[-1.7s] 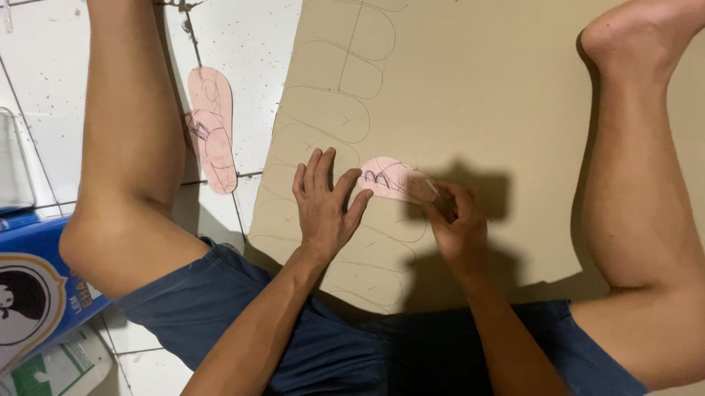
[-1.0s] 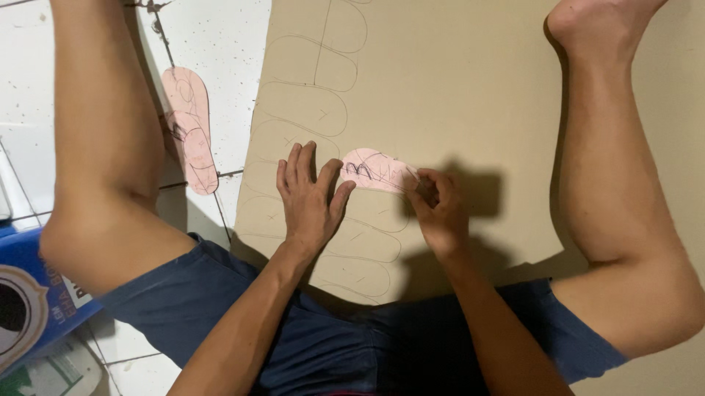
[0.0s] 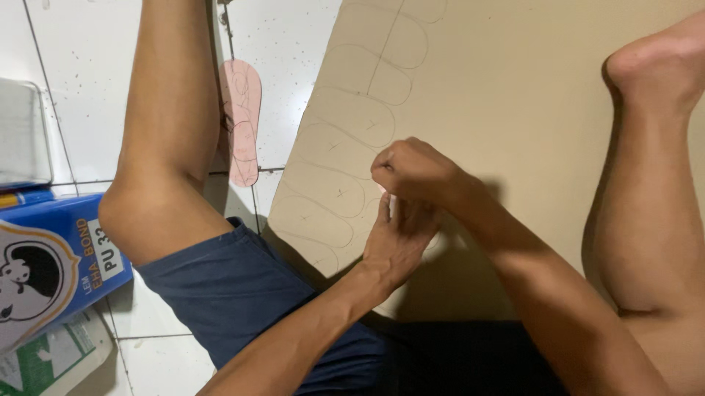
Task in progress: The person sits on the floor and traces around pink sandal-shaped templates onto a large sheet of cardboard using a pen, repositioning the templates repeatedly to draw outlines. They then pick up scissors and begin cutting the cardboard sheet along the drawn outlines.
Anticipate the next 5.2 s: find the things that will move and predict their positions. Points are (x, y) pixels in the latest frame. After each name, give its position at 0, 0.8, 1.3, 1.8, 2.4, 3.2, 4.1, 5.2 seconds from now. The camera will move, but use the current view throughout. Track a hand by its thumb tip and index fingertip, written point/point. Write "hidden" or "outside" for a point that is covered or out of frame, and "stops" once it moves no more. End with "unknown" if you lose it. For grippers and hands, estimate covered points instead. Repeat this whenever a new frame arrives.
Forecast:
pink sandal template marked 3: (413, 185) (413, 185) (405, 181) (404, 183) (431, 154) (428, 156) (424, 151) (423, 152)
thin pen: (389, 166) hidden hidden (468, 192) (471, 162) (468, 166) hidden (436, 220)
left hand: (418, 242)/(434, 203) (431, 232)/(445, 204) (426, 213)/(435, 199) (424, 207)/(433, 203) (385, 157)/(383, 138) (394, 157)/(389, 139) (426, 202)/(442, 170) (433, 191)/(442, 171)
right hand: (388, 174)/(391, 183) (405, 264)/(398, 257) (364, 238)/(365, 211) (471, 225)/(468, 206) (456, 170)/(473, 158) (449, 183)/(468, 165) (477, 160)/(483, 160) (445, 224)/(441, 223)

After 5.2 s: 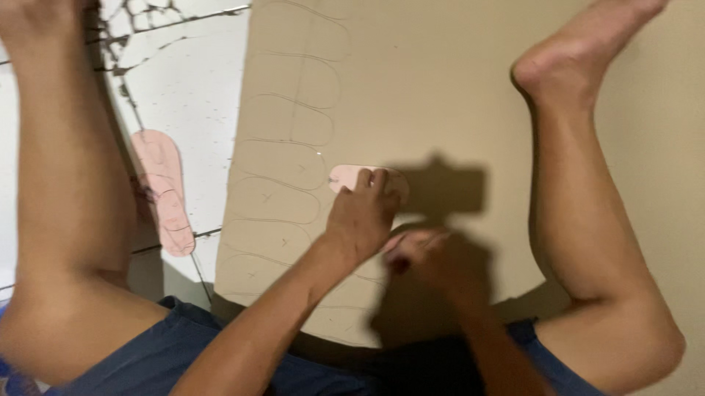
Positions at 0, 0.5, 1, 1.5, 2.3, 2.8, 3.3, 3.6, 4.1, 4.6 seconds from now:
pink sandal template marked 3: (367, 181) (364, 180) (367, 185) (351, 192) (311, 191) (340, 185) (287, 88) (170, 112) stops
pink sandal template with curved pen lines: hidden hidden hidden hidden hidden hidden hidden hidden (181, 312) (219, 213)
thin pen: (393, 246) (327, 194) (417, 237) (444, 218) hidden hidden hidden hidden (321, 222) (382, 208)
left hand: (383, 220)/(389, 197) (389, 212)/(388, 190) (379, 193)/(381, 197) (339, 216)/(332, 202) (296, 214)/(273, 179) (228, 155)/(173, 132) (137, 232)/(120, 202) (27, 351)/(20, 329) (196, 324)/(147, 306) (213, 227)/(209, 207)
right hand: (402, 250)/(398, 248) (321, 232)/(323, 201) (413, 218)/(417, 197) (420, 202)/(408, 198) (317, 240)/(312, 239) (346, 225)/(345, 231) (299, 197)/(291, 197) (210, 183)/(213, 186) (321, 215)/(318, 215) (391, 199)/(383, 191)

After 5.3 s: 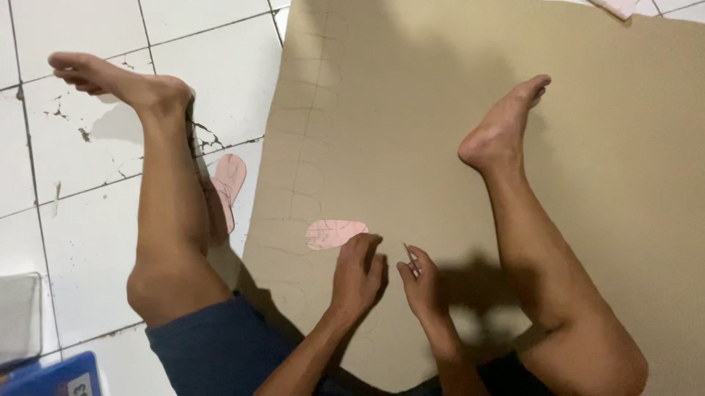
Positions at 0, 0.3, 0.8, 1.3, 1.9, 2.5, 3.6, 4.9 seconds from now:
pink sandal template with curved pen lines: (336, 234) (347, 235) (346, 232) (350, 226) (352, 227) (351, 227) (357, 229) (348, 241)
thin pen: (411, 259) (394, 247) (364, 225) (381, 233) (386, 226) (384, 227) (387, 227) (302, 214)
left hand: (378, 258)/(376, 240) (351, 274)/(349, 239) (324, 253)/(311, 223) (326, 240)/(314, 218) (329, 240)/(319, 225) (329, 239)/(315, 222) (341, 251)/(346, 230) (360, 279)/(372, 237)
right hand: (401, 264)/(411, 248) (364, 244)/(372, 216) (362, 249)/(376, 213) (374, 245)/(381, 224) (376, 243)/(386, 223) (379, 244)/(384, 224) (382, 244)/(388, 228) (314, 223)/(332, 223)

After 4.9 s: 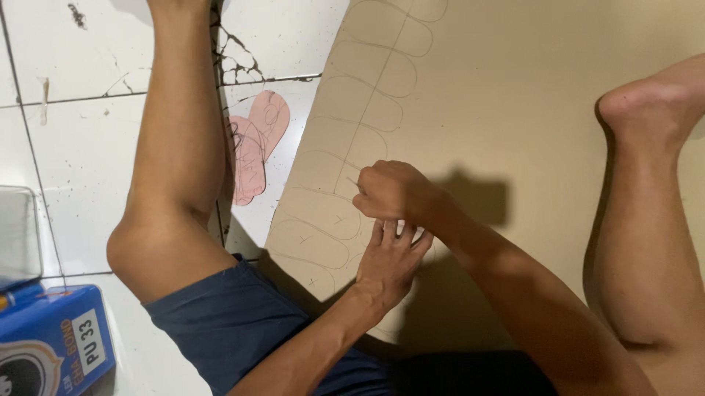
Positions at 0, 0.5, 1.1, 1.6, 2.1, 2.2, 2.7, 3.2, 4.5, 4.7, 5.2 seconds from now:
pink sandal template with curved pen lines: (397, 220) (398, 220) (400, 213) (405, 208) (396, 205) (403, 208) (417, 213) (422, 174) (419, 181) stops
thin pen: (354, 184) (354, 184) hidden hidden (372, 217) (389, 222) (487, 252) (470, 186) (451, 198) (450, 198) hidden
left hand: (401, 267)/(427, 225) (400, 264)/(428, 225) (404, 259)/(431, 218) (422, 249)/(440, 226) (421, 230)/(431, 229) (426, 221)/(422, 208) (402, 213)/(426, 191) (386, 186)/(376, 159) (391, 185)/(385, 169) (389, 184)/(383, 169) (417, 227)/(433, 197)
right hand: (367, 199)/(388, 203) (368, 198)/(385, 203) (398, 188)/(410, 195) (388, 288)/(382, 274) (371, 256)/(373, 239) (384, 254)/(384, 243) (475, 236)/(470, 223) (449, 191)/(453, 188) (442, 206)/(453, 194) (443, 205)/(455, 193) (472, 167)/(476, 180)

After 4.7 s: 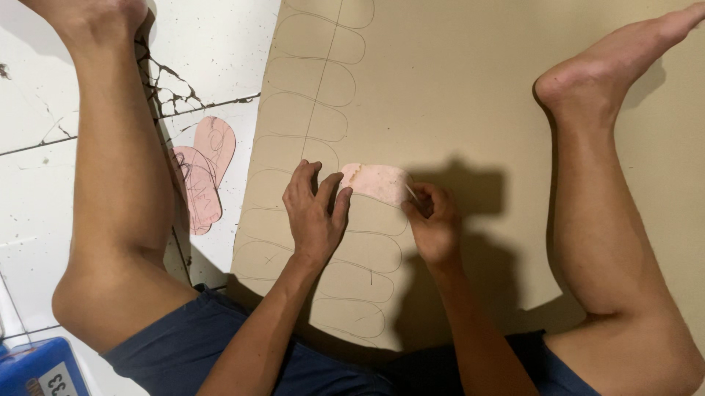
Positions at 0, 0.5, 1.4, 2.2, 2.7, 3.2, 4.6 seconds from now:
pink sandal template with curved pen lines: (377, 184) (377, 181) (367, 180) (370, 179) (364, 178) (388, 142) (386, 147)
thin pen: (412, 195) hidden hidden hidden (437, 210) (436, 141) (424, 151)
left hand: (347, 190)/(338, 176) (382, 228)/(392, 196) (387, 220)/(395, 185) (396, 204)/(393, 200) (387, 187)/(404, 172) (330, 142)/(336, 124) (355, 159)/(352, 138)
right hand: (406, 202)/(415, 189) (425, 162)/(433, 174) (390, 164)/(397, 175) (330, 224)/(327, 200) (440, 205)/(436, 188) (414, 156)/(417, 150) (413, 169)/(425, 154)

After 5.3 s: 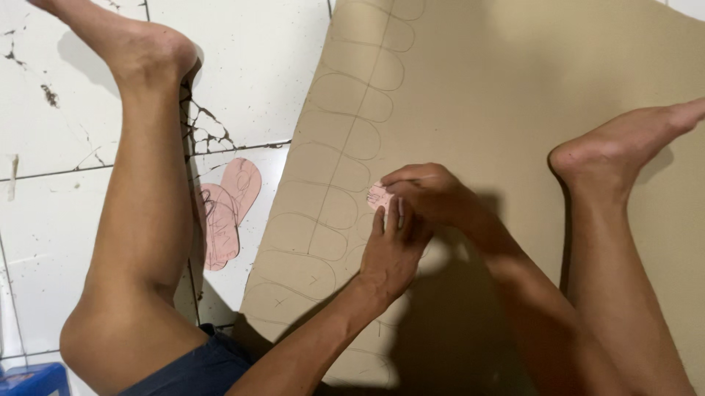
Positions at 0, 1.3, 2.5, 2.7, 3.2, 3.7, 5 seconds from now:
pink sandal template with curved pen lines: (392, 200) (395, 198) (415, 173) (414, 172) stops
thin pen: hidden (366, 207) (455, 167) (456, 162) (452, 177) (451, 175) hidden
left hand: (412, 244)/(427, 214) (420, 229)/(424, 212) (384, 176)/(375, 159) (386, 176)/(377, 162) (386, 177)/(377, 162) (387, 177)/(377, 162) (413, 211)/(423, 179)
right hand: (396, 185)/(385, 187) (703, 112)/(675, 120) (447, 175)/(450, 168) (444, 179)/(449, 167) (433, 197)/(452, 174) (436, 194)/(450, 172) (451, 173)/(458, 166)

